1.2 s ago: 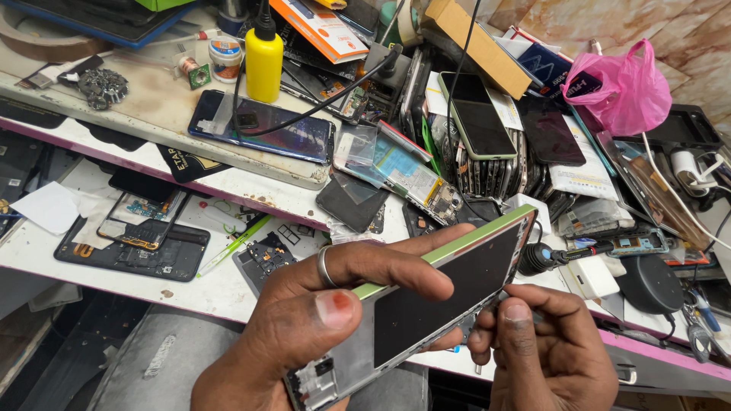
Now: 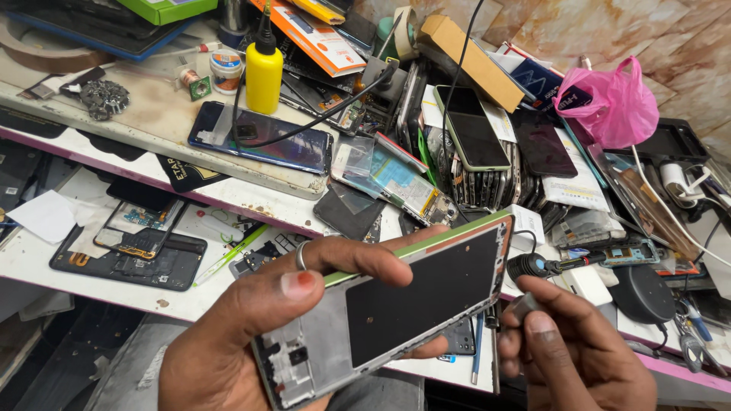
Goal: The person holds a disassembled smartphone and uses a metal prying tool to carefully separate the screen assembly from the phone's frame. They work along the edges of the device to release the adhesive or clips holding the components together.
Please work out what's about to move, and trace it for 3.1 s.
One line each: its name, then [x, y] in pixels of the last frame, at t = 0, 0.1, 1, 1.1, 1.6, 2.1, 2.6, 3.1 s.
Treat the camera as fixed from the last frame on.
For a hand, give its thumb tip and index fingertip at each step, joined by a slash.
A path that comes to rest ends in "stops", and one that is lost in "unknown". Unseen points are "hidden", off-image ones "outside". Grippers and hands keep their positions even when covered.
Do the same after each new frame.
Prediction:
small flat metal prying tool: [524, 306] [526, 302] [485, 326] [484, 327] [522, 332] [501, 331] [508, 328] [508, 323]
left hand: [299, 269]/[392, 269] [300, 256]/[392, 260] [281, 243]/[379, 256] [276, 248]/[376, 253] [272, 262]/[382, 258] [275, 261]/[387, 260] [284, 260]/[372, 259] [285, 264]/[386, 259]
right hand: [539, 317]/[530, 287] [536, 311]/[537, 285] [502, 338]/[519, 330] [500, 339]/[519, 331] [533, 340]/[539, 331] [524, 340]/[531, 332] [526, 337]/[540, 331] [529, 329]/[543, 320]

